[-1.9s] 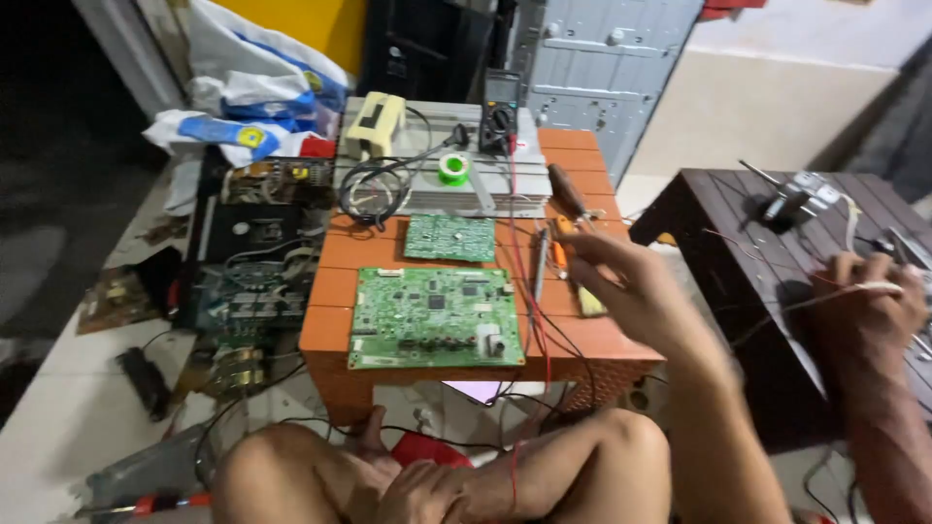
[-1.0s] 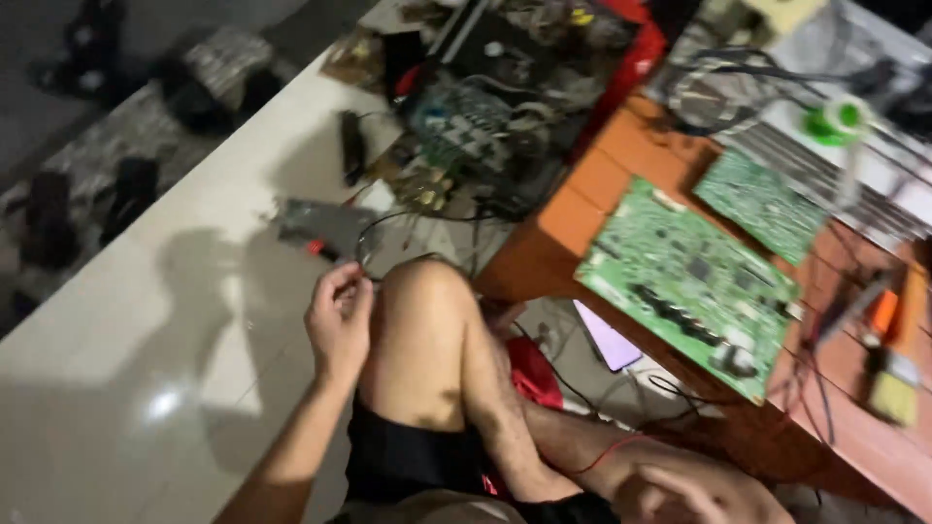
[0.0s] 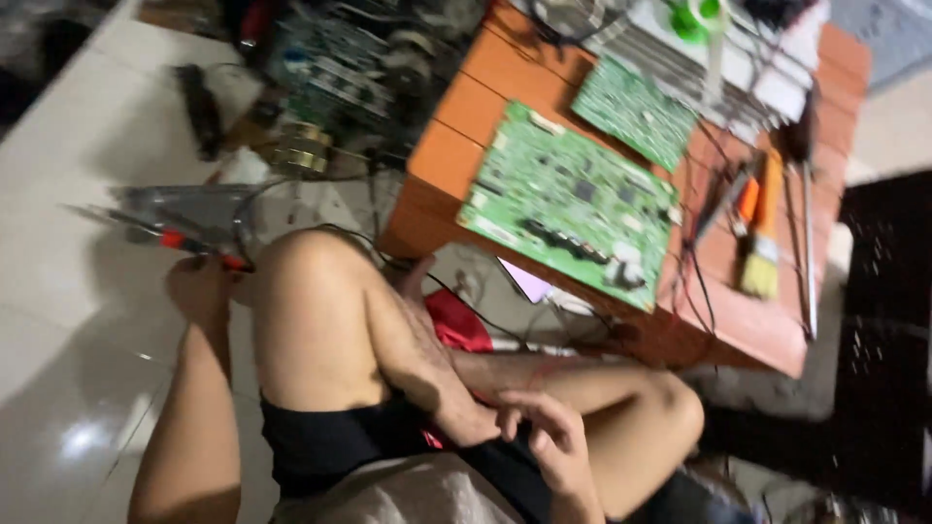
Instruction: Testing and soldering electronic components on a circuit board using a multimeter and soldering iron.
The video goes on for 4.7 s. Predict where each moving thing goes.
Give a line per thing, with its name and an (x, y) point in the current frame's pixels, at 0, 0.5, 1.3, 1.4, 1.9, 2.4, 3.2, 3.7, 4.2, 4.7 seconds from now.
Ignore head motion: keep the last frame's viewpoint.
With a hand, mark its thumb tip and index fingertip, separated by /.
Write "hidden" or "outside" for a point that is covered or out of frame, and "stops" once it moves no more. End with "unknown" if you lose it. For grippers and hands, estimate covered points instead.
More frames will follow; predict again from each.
orange and black soldering iron: (172, 239) (285, 131) (771, 312) (791, 309) (793, 262) (819, 256) (888, 186) (829, 249) (792, 263) (789, 260)
green solder wire spool: (698, 17) (698, 17) (698, 17) (698, 17) (680, 51) (748, 99) (625, 114) (647, 149) (653, 162) (649, 159)
left hand: (213, 251)/(221, 271) (298, 179)/(279, 170) (676, 350)/(678, 326) (696, 325)/(680, 304) (668, 66)/(687, 29) (717, 115)/(708, 104) (609, 146)/(619, 101) (618, 177)/(644, 133) (627, 187)/(652, 147) (622, 185)/(650, 146)
right hand: (537, 436)/(505, 398) (585, 424)/(561, 390) (667, 339)/(701, 305) (672, 333)/(707, 305) (723, 308)/(739, 285) (724, 304)/(761, 276) (918, 255)/(886, 219) (890, 282)/(857, 269) (871, 270)/(840, 274) (864, 267)/(830, 268)

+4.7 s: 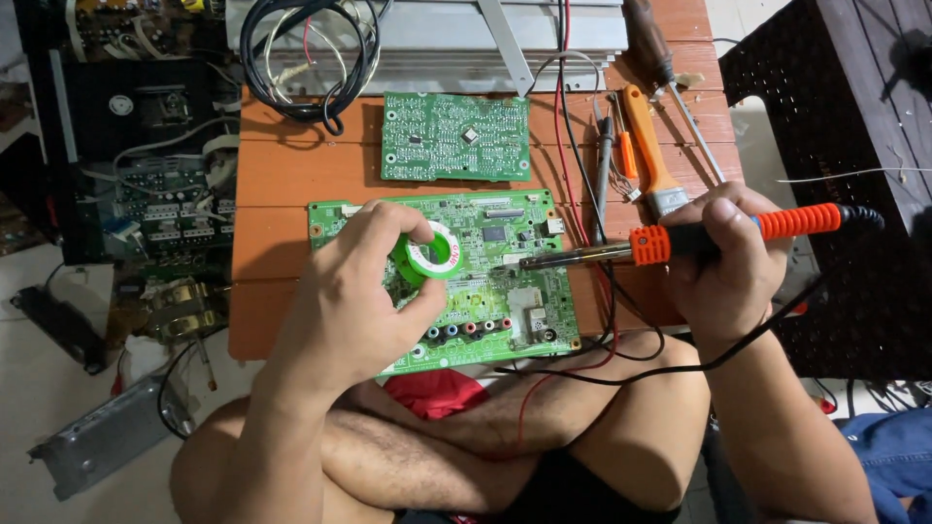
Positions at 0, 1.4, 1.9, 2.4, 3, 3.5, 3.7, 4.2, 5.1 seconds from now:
right hand: (727, 212)/(696, 225) (724, 213)/(691, 227) (723, 215)/(691, 229) (727, 215)/(692, 231) (724, 215)/(690, 230) (723, 220)/(694, 233) (724, 222)/(695, 234) (724, 222)/(697, 233) (720, 233)/(687, 241)

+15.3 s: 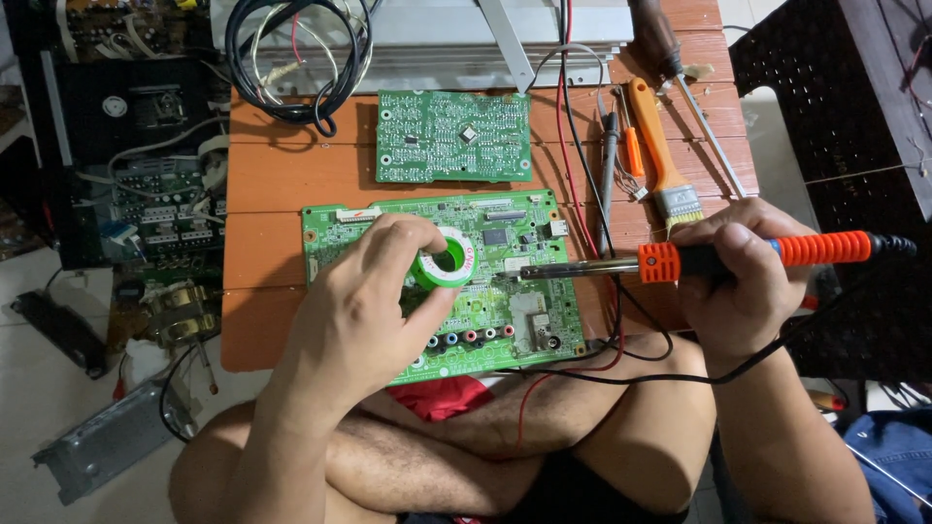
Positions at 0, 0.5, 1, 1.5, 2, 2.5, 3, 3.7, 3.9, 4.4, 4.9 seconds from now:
orange and black soldering iron: (660, 262) (659, 262) (661, 262) (659, 266) (660, 267) (682, 270) (687, 314) (663, 344) (660, 339) stops
green solder wire spool: (444, 259) (444, 260) (444, 260) (444, 263) (446, 263) (438, 265) (362, 243) stops
left hand: (443, 282)/(434, 242) (443, 286)/(434, 243) (443, 284)/(433, 241) (440, 287)/(437, 246) (448, 287)/(440, 244) (439, 293)/(426, 251) (365, 278)/(350, 252) (463, 339)/(447, 253) (465, 336)/(445, 268) stops
right hand: (737, 230)/(712, 250) (738, 230)/(699, 248) (743, 233)/(699, 242) (743, 234)/(711, 250) (742, 240)/(713, 253) (767, 255)/(724, 253) (755, 361)/(732, 320) (731, 380)/(702, 333) (729, 372)/(703, 330) (721, 367)/(698, 329) (722, 364)/(698, 327)

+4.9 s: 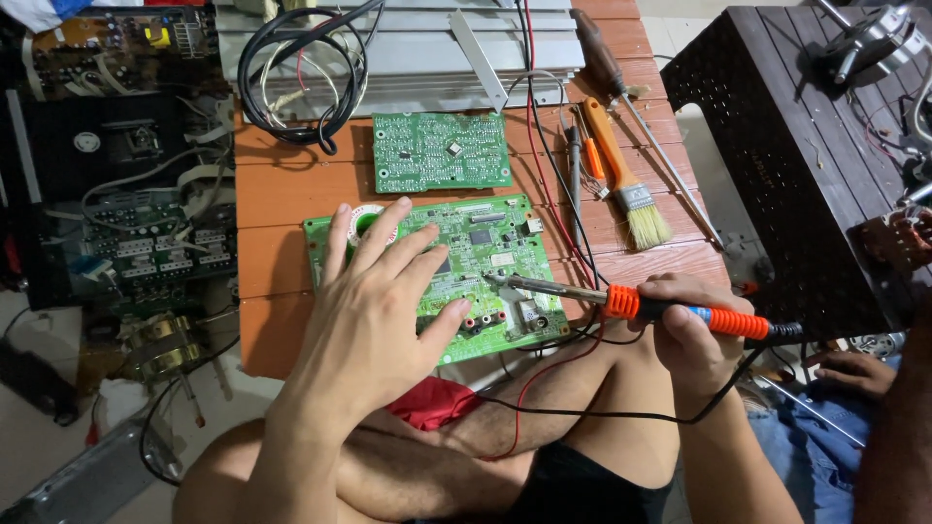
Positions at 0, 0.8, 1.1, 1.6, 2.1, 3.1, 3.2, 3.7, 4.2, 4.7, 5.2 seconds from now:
orange and black soldering iron: (622, 301) (619, 299) (635, 294) (632, 276) stops
right hand: (677, 317)/(655, 290) (671, 312)/(654, 288) (690, 308)/(665, 286) (695, 271)/(661, 262) (692, 265)/(658, 261) (693, 265)/(658, 259) (693, 264)/(660, 258) (696, 266)/(663, 262) (696, 268)/(661, 263) (660, 270)/(674, 271) (671, 270)/(660, 263)

